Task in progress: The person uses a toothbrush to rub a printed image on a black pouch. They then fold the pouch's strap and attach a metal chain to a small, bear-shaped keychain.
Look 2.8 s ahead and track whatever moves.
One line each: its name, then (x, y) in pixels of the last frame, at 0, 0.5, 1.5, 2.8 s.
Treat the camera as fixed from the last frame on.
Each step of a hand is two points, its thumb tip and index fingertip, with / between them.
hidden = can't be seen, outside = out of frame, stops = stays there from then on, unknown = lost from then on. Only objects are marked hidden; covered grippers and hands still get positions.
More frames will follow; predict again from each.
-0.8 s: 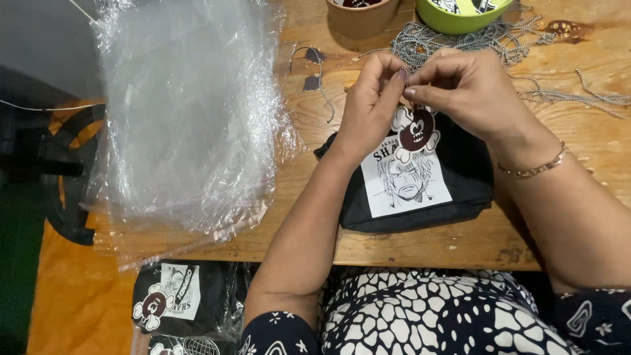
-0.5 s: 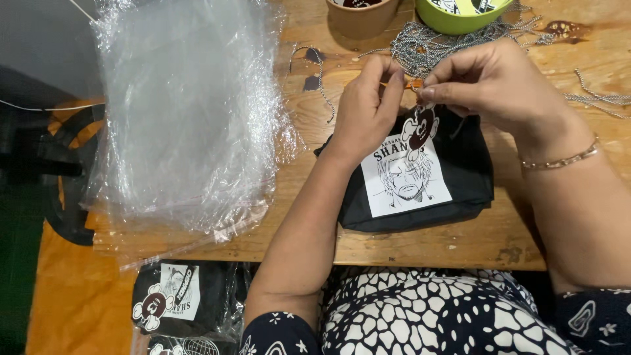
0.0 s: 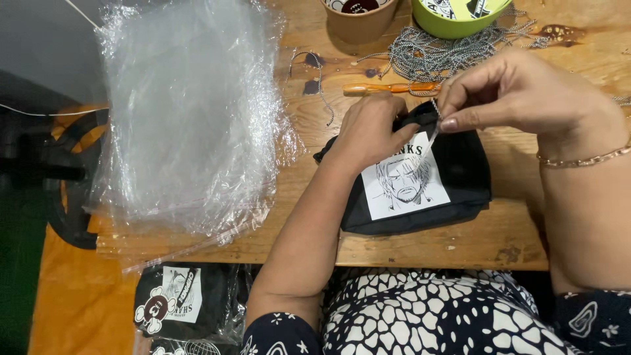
brown and white bear-shaped keychain tag with chain: (434, 136) (461, 160) (442, 151) (432, 143)
left hand: (415, 128)/(398, 122) (391, 126)/(384, 120) (405, 102)/(396, 105) (402, 113)/(394, 100)
right hand: (449, 130)/(442, 128) (469, 155)/(482, 158) (423, 122)/(436, 130) (403, 103)/(408, 108)

